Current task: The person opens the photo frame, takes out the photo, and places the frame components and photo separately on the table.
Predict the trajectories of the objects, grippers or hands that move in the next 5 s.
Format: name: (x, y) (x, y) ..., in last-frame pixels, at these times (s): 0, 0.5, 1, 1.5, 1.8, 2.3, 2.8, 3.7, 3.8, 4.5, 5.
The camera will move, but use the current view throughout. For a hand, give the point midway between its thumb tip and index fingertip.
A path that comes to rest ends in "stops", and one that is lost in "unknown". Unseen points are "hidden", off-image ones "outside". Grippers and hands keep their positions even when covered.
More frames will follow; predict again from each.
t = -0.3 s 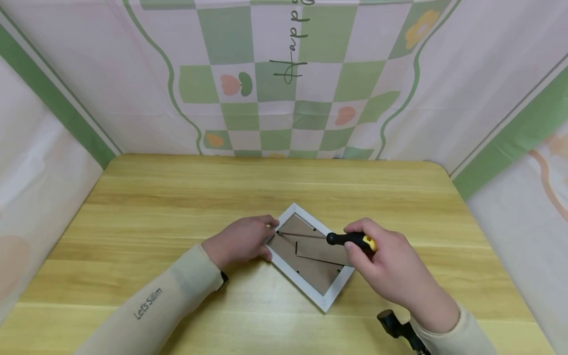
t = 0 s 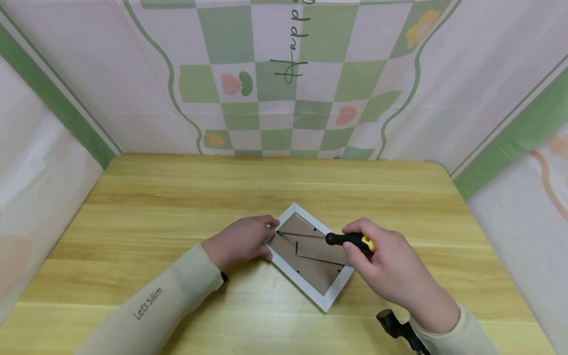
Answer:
black and yellow screwdriver: (329, 239) (336, 258) (335, 252) (331, 248) (329, 244) (325, 234) (320, 229) (309, 216) (308, 215) (307, 216) (336, 237)
right hand: (354, 244) (359, 268) (356, 257) (351, 254) (348, 249) (342, 235) (338, 227) (327, 207) (325, 206) (323, 206) (358, 238)

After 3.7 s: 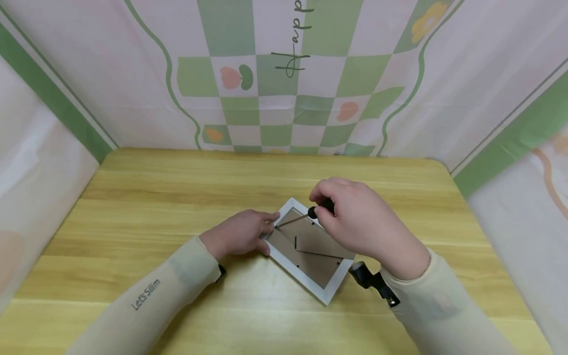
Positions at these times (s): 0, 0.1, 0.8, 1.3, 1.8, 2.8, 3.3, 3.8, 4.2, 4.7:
black and yellow screwdriver: (311, 213) (310, 212) (308, 213) (337, 235) (350, 242) (346, 230) (346, 226) (367, 226) (376, 224) (369, 218)
right hand: (328, 205) (326, 203) (325, 203) (359, 236) (376, 247) (367, 241) (367, 235) (388, 241) (394, 243) (370, 233)

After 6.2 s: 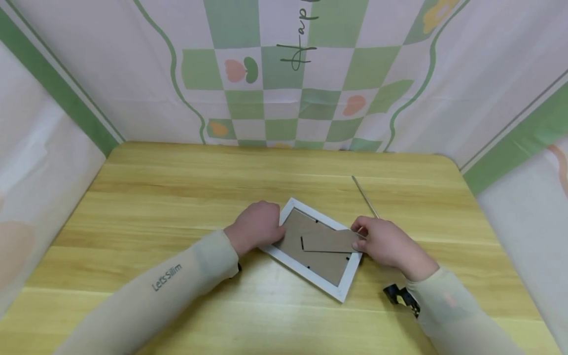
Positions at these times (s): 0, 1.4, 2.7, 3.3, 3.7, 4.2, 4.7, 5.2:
white photo frame: (315, 247) (315, 248) (315, 248) (314, 247) (309, 245) (303, 238) (298, 234) (301, 238)
black and yellow screwdriver: (375, 215) (375, 215) (375, 215) (375, 215) (375, 215) (375, 215) (383, 226) (384, 224)
left hand: (288, 228) (289, 227) (290, 226) (292, 237) (286, 242) (279, 248) (273, 258) (275, 239)
right hand: (363, 239) (362, 239) (363, 238) (361, 236) (355, 228) (369, 223) (403, 239) (401, 243)

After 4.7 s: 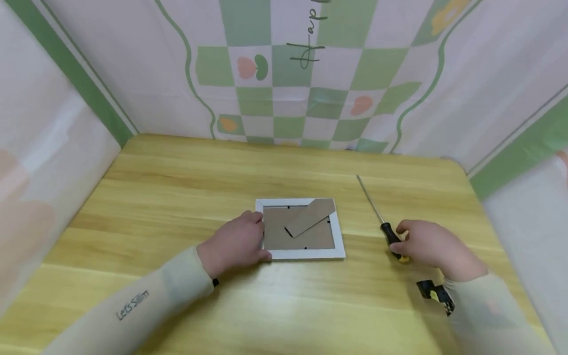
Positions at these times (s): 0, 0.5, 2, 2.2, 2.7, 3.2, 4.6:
white photo frame: (299, 229) (303, 233) (307, 233) (308, 236) stops
black and yellow screwdriver: (382, 222) (383, 220) (367, 230) (355, 237) (341, 249) (333, 248) (320, 250)
left hand: (274, 250) (277, 232) (282, 239) (281, 237) (285, 233) (283, 236) (280, 237)
right hand: (405, 239) (402, 243) (398, 245) (389, 253) (371, 264) (358, 267) (347, 280)

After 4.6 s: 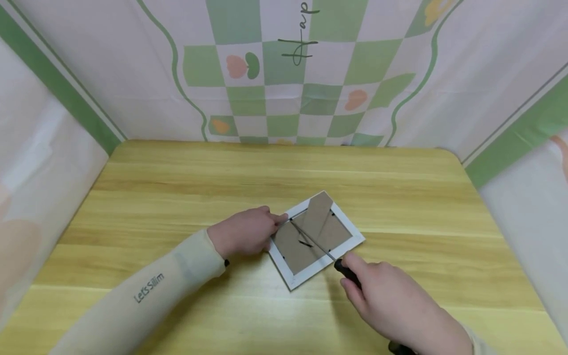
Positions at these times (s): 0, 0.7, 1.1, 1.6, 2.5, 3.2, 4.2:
black and yellow screwdriver: (335, 260) (328, 243) (323, 234) (304, 223) (296, 218) (296, 216) (302, 209)
left hand: (282, 240) (282, 239) (286, 237) (288, 234) (289, 230) stops
right hand: (355, 280) (348, 251) (342, 241) (331, 226) (320, 209) (316, 203) (310, 189)

